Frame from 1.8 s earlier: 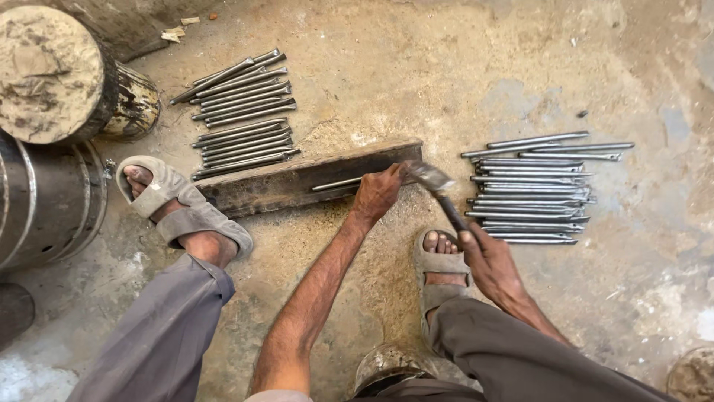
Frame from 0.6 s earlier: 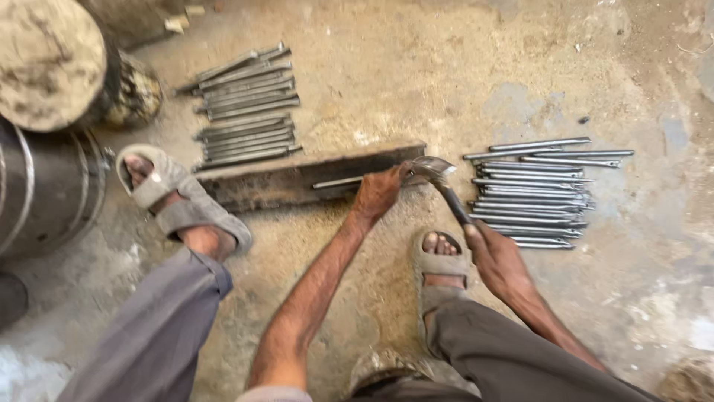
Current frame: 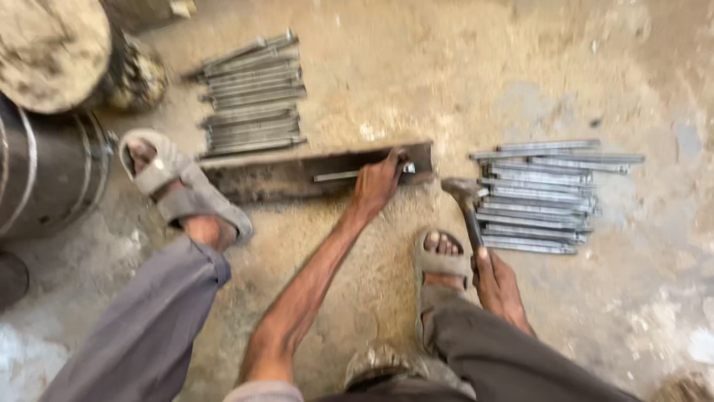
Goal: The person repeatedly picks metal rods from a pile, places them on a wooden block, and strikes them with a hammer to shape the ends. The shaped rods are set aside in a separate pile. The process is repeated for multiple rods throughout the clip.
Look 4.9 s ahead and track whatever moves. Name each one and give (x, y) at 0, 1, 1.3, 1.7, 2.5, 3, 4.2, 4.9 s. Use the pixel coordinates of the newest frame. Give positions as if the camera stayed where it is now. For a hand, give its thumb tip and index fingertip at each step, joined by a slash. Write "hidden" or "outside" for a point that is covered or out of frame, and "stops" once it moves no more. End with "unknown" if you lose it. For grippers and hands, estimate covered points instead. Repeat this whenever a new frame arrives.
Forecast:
hammer: (470, 217) (465, 222) (447, 216) (464, 226) (481, 217) (467, 226) (475, 243) (426, 207)
thin metal punch: (399, 157) (408, 171) (409, 169) (412, 172) (423, 212) (402, 189) stops
steel rod with flattened end: (363, 173) (363, 173) (363, 173) (363, 173) (363, 173) (361, 177) (382, 194) (381, 193)
left hand: (399, 163)/(400, 146) (404, 181)/(412, 170) (403, 179)/(412, 166) (404, 176)/(410, 165) (419, 221)/(416, 205) (358, 182)/(352, 166) (365, 208)/(365, 208) (365, 207)/(362, 198)
right hand: (482, 247)/(471, 265) (478, 254)/(468, 263) (464, 249)/(462, 256) (467, 247)/(463, 239) (486, 249)/(475, 265) (477, 254)/(469, 270) (466, 250)/(458, 242) (450, 229)/(450, 236)

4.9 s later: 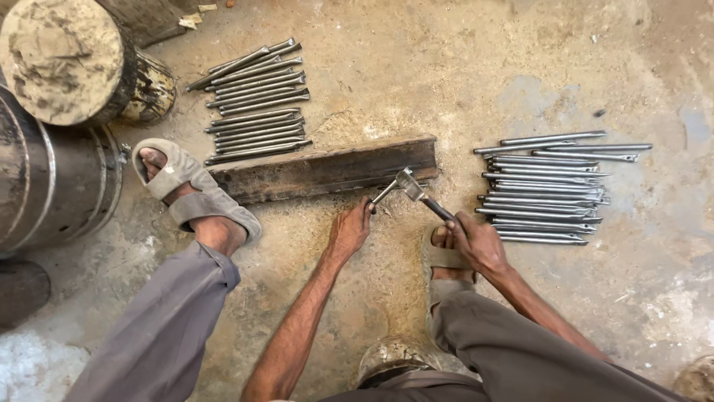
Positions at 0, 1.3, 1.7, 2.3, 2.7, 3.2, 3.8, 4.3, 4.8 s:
hammer: (431, 204) (438, 202) (440, 206) (449, 217) (454, 209) (474, 221) (462, 219) (468, 227) (475, 215)
steel rod with flattened end: (385, 192) (384, 195) (387, 192) (388, 194) (390, 192) (409, 187) (544, 169) hidden hidden
left hand: (370, 207)/(367, 198) (378, 210)/(370, 199) (378, 211)/(372, 202) (378, 213)/(373, 204) (379, 213)/(375, 212) (397, 205)/(401, 224) (536, 177)/(554, 157) (488, 164)/(499, 146) (290, 103)/(296, 84)
right hand: (455, 225)/(456, 232) (456, 220)/(456, 230) (455, 220)/(456, 226) (464, 225)/(457, 228) (469, 228)/(463, 241) (484, 246)/(476, 259) (475, 250)/(485, 237) (472, 244)/(480, 239) (484, 241)/(481, 243)

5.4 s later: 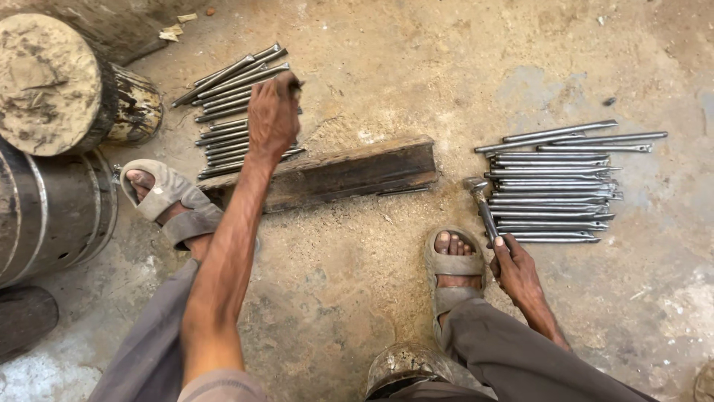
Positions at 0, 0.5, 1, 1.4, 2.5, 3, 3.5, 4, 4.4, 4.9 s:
thin metal punch: (404, 191) (404, 191) (404, 191) (404, 191) (404, 191) (407, 191) (407, 200) (406, 177) (396, 159) (409, 170)
steel rod with flattened end: (259, 98) (364, 174) (365, 183) (363, 181) (369, 179) stops
left hand: (297, 86)/(294, 76) (388, 177)/(409, 165) (395, 179)/(404, 166) (403, 176)/(396, 161) (407, 174)/(399, 162) (399, 206)/(408, 191) (399, 212)/(400, 201) (403, 175)/(398, 166) (398, 164)/(395, 152) (403, 176)/(394, 160)

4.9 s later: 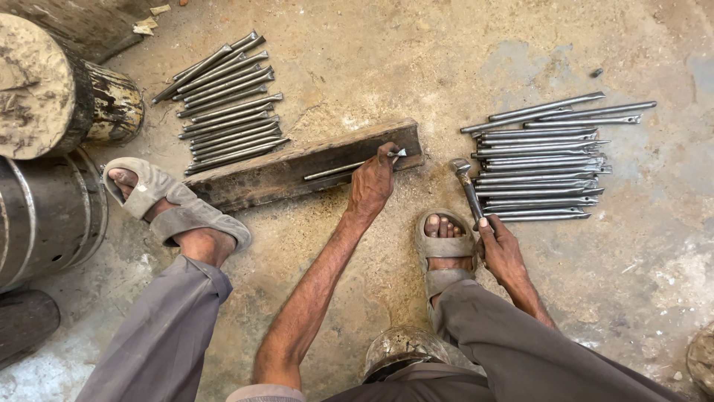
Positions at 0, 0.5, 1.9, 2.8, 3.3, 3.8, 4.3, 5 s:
hammer: (471, 194) (470, 195) (469, 196) (468, 196) (468, 196) (469, 193) (444, 183) (513, 181)
thin metal punch: (392, 153) (391, 152) (392, 151) (391, 150) (400, 155) (408, 156) (400, 152) (407, 152)
left hand: (390, 160)/(376, 144) (391, 158)/(381, 134) (392, 158)/(391, 142) (390, 156)/(386, 131) (387, 160)/(395, 137) (389, 166)/(403, 146) stops
right hand: (482, 220)/(476, 230) (481, 221)/(478, 229) (480, 221)/(478, 226) (479, 221)/(476, 231) (480, 221)/(475, 229) (478, 221)/(477, 230) (468, 219)/(466, 227) (515, 231)/(495, 226)

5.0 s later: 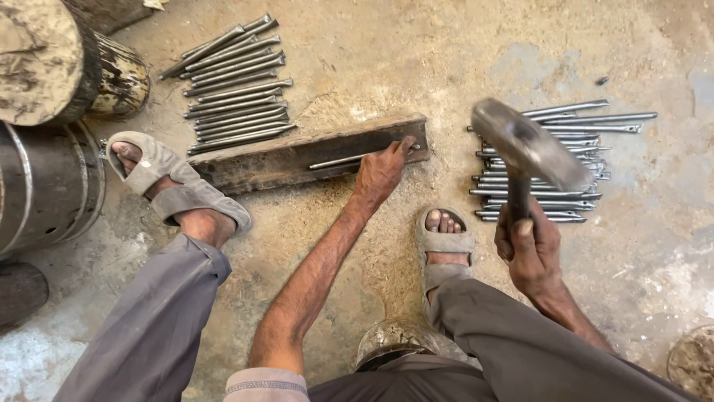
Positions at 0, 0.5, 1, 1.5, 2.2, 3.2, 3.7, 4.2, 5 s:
hammer: (520, 179) (505, 211) (449, 177) (455, 173) (498, 194) (504, 186) (467, 196) (440, 183) (429, 180)
thin metal punch: (413, 146) (412, 147) (407, 145) (407, 146) (413, 147) (395, 198) stops
steel rod with flattened end: (361, 156) (361, 156) (361, 156) (361, 156) (361, 156) (361, 156) (365, 160) (384, 175) (383, 177)
left hand: (394, 154)/(409, 134) (392, 157)/(407, 136) (394, 155)/(410, 133) (399, 153)/(410, 135) (396, 155)/(407, 137) (390, 198)/(385, 183) (353, 169)/(352, 156) (365, 195)/(362, 185) (367, 194)/(366, 184)
right hand: (519, 227)/(498, 222) (502, 227)/(485, 220) (464, 208)/(462, 202) (479, 208)/(475, 224) (508, 206)/(490, 205) (512, 216)/(491, 240) (481, 226)/(468, 248) (459, 209)/(457, 222) (451, 205)/(453, 214)

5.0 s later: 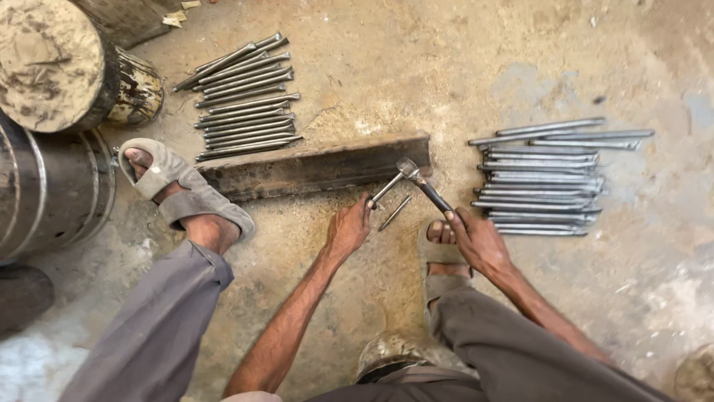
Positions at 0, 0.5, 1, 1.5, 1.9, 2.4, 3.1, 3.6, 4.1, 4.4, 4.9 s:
hammer: (431, 193) (445, 186) (447, 194) (441, 202) (472, 211) (462, 207) (471, 200) (472, 203) (458, 202) (473, 215) (484, 199)
steel rod with flattened end: (385, 190) (390, 187) (391, 187) (386, 194) (387, 194) (389, 194) (404, 194) (432, 191) (531, 165) hidden hidden
left hand: (370, 206)/(368, 196) (370, 208)/(369, 197) (369, 209)/(367, 198) (374, 216)/(368, 203) (375, 216)/(369, 204) (376, 217)/(371, 203) (385, 212)/(395, 226) (422, 209)/(430, 216) (519, 178)/(538, 158) (475, 170)/(487, 146) (258, 121)/(256, 88)
right hand: (452, 218)/(454, 227) (463, 213)/(462, 229) (465, 219)/(458, 241) (462, 225)/(459, 240) (481, 234)/(464, 230) (466, 224)/(459, 227) (483, 228)/(477, 245) (477, 231)/(493, 228) (474, 239)/(501, 213) (480, 232)/(479, 227) (493, 224)/(481, 234)

